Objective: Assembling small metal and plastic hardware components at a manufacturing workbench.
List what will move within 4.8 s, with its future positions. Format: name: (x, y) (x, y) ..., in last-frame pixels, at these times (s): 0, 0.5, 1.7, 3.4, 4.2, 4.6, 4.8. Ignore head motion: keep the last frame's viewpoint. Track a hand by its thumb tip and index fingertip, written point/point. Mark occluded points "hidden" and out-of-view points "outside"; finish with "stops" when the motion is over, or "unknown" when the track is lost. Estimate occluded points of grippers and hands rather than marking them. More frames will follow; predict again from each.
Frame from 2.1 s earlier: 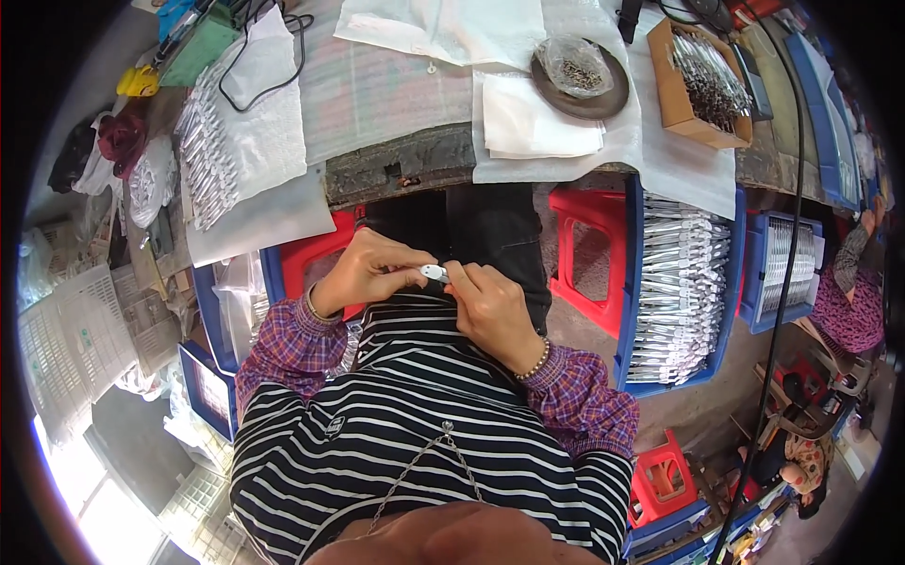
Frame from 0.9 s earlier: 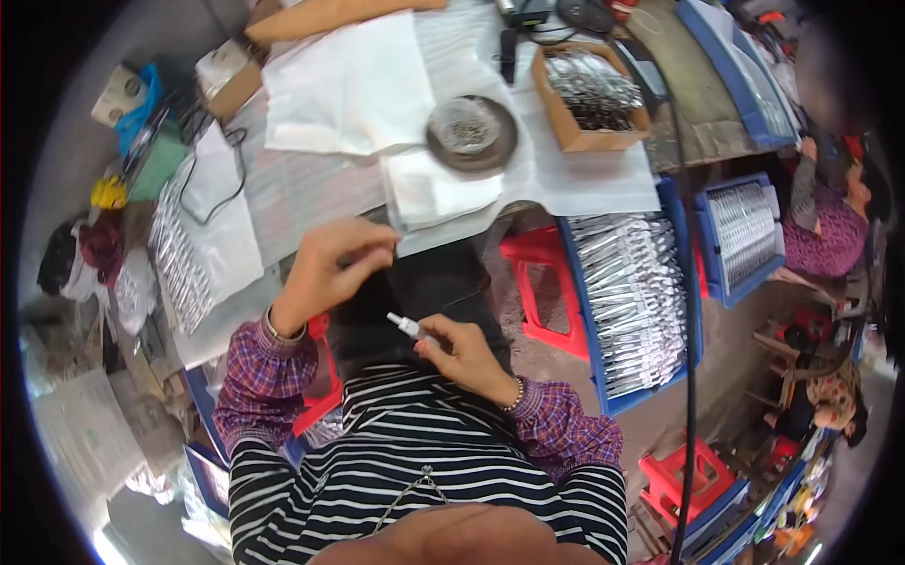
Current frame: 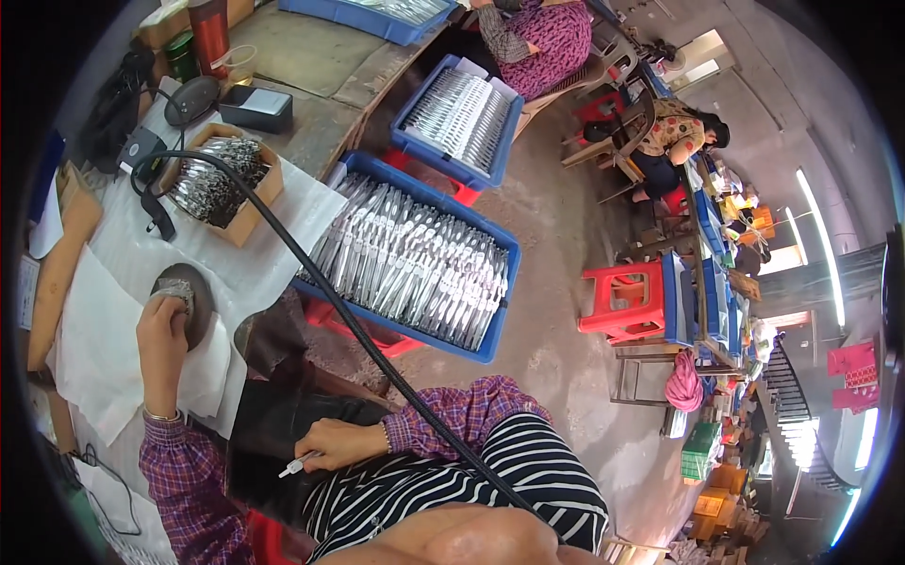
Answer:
left hand: (175, 315)/(176, 307) (173, 318)/(169, 315) (211, 440)/(209, 433) (262, 458)/(261, 452) (270, 459)/(269, 453) stops

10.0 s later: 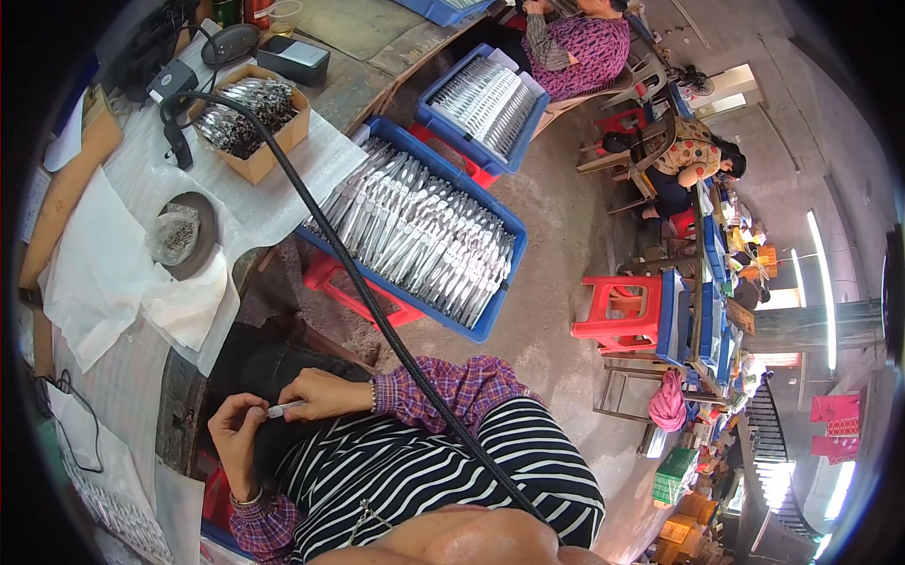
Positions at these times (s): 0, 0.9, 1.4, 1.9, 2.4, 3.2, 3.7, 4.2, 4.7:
metal hardware piece with white plastic tip: (277, 410) (278, 410) (279, 409) (278, 408) (278, 408) (279, 408) (278, 408) (276, 402) (276, 390)

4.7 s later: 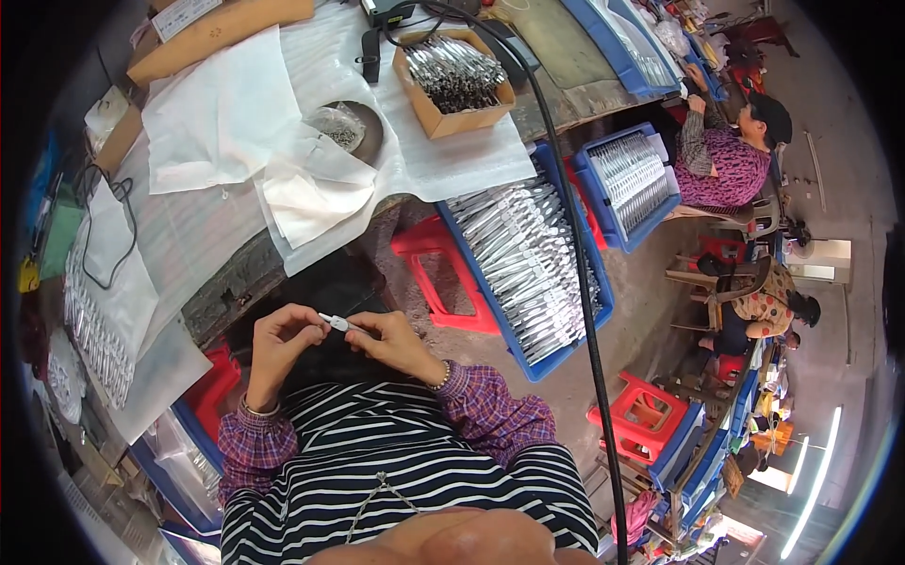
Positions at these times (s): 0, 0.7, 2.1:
left hand: (318, 329)/(319, 322) (335, 318)/(333, 311) (330, 320)/(326, 309)

